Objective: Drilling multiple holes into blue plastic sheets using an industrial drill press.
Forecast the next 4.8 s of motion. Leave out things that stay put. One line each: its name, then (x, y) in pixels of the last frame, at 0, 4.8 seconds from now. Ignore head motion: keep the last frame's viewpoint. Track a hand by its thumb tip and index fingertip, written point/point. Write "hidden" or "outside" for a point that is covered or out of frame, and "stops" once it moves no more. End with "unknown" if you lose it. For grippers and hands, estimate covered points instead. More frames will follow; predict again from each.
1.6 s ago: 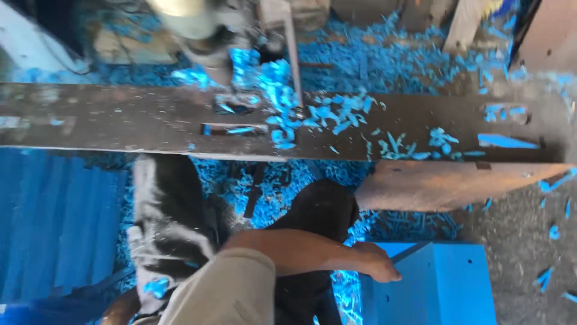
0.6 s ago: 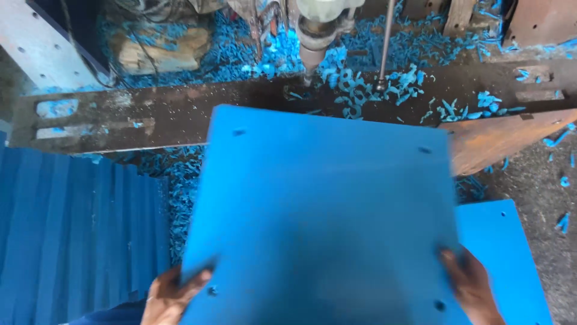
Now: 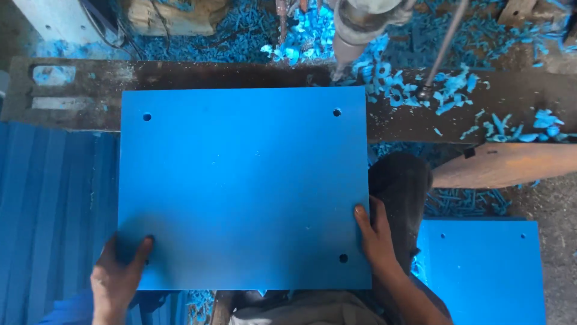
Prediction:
blue plastic sheet with corner holes: (245, 190) (246, 203)
metal drill press feed lever: (444, 50) (485, 50)
left hand: (150, 239)/(124, 228) (263, 74)/(256, 72)
right hand: (359, 207)/(362, 196) (527, 25)/(513, 48)

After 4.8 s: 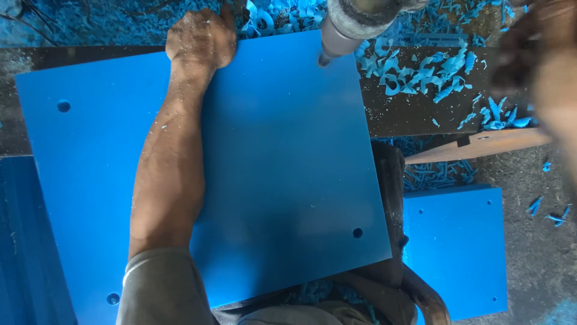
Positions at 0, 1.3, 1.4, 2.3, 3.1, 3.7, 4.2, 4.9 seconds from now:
blue plastic sheet with corner holes: (209, 185) (214, 186) (214, 188) (217, 184) stops
metal drill press feed lever: (532, 27) (535, 12) (531, 13) (512, 7) outside outside outside outside
left hand: (222, 20)/(211, 16) (224, 33)/(222, 14) (224, 32)/(222, 17) (223, 32)/(220, 27) (221, 41)/(223, 22) (226, 27)/(219, 34) (225, 31)/(221, 29) (224, 34)/(221, 27)
right hand: outside/(547, 24) (503, 1)/(500, 53) outside/(496, 52) outside/(478, 46) outside/(471, 23) outside/(473, 21) outside/(474, 10) outside/(470, 0)

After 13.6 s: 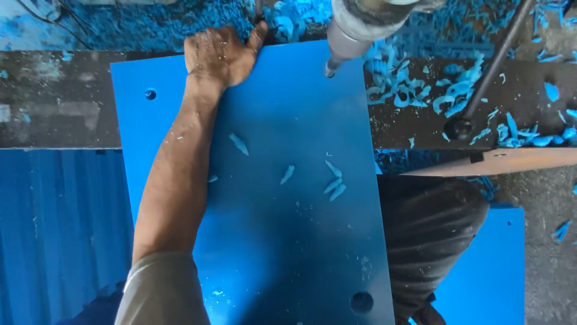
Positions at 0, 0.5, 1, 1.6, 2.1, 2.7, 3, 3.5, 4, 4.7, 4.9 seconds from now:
metal drill press feed lever: (496, 61) (496, 61) (545, 44) (541, 12) (529, 17) (524, 13) (523, 12) stops
left hand: (252, 32)/(237, 32) (246, 32)/(232, 43) (235, 49)/(234, 47) (235, 50)/(234, 45) (235, 47)/(232, 51) (235, 48)/(231, 52) (237, 54)/(236, 51) (236, 52)/(235, 55) (236, 53)/(235, 53) (238, 52)/(238, 55) (242, 50)/(239, 56)

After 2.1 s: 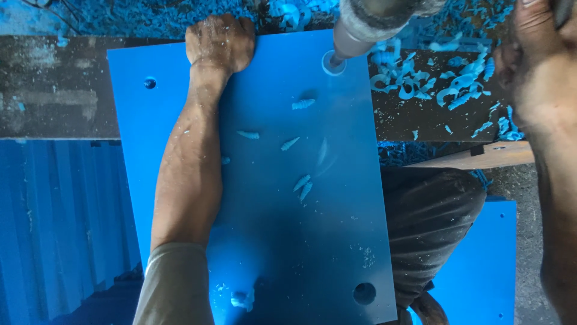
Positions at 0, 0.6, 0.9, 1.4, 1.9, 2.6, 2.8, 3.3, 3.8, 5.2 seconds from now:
metal drill press feed lever: (561, 13) (558, 7) (555, 6) (552, 3) (551, 2) (553, 2) (549, 4) (552, 6) outside outside
right hand: (526, 5)/(521, 47) outside/(514, 48) (521, 2)/(513, 35) (515, 1)/(507, 49) (512, 2)/(504, 45) outside/(502, 35) (515, 0)/(508, 41) outside/(508, 46) outside/(501, 35) outside/(504, 24)

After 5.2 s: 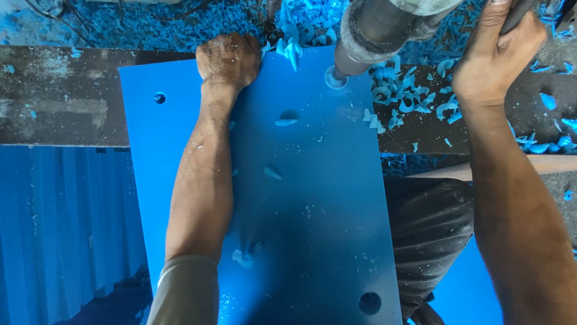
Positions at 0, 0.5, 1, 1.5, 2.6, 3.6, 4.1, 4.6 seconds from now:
metal drill press feed lever: (519, 14) (517, 16) (524, 9) (522, 6) (511, 8) (507, 7) outside outside
left hand: (247, 46)/(243, 46) (250, 47)/(247, 46) (253, 47)/(249, 50) (253, 48)/(251, 48) (253, 49)/(250, 56) (252, 47)/(246, 60) (251, 44)/(246, 56) (250, 49)/(247, 52)
right hand: (499, 7)/(486, 41) outside/(488, 35) (504, 13)/(493, 22) outside/(488, 19) (495, 8)/outside (488, 2)/outside outside outside

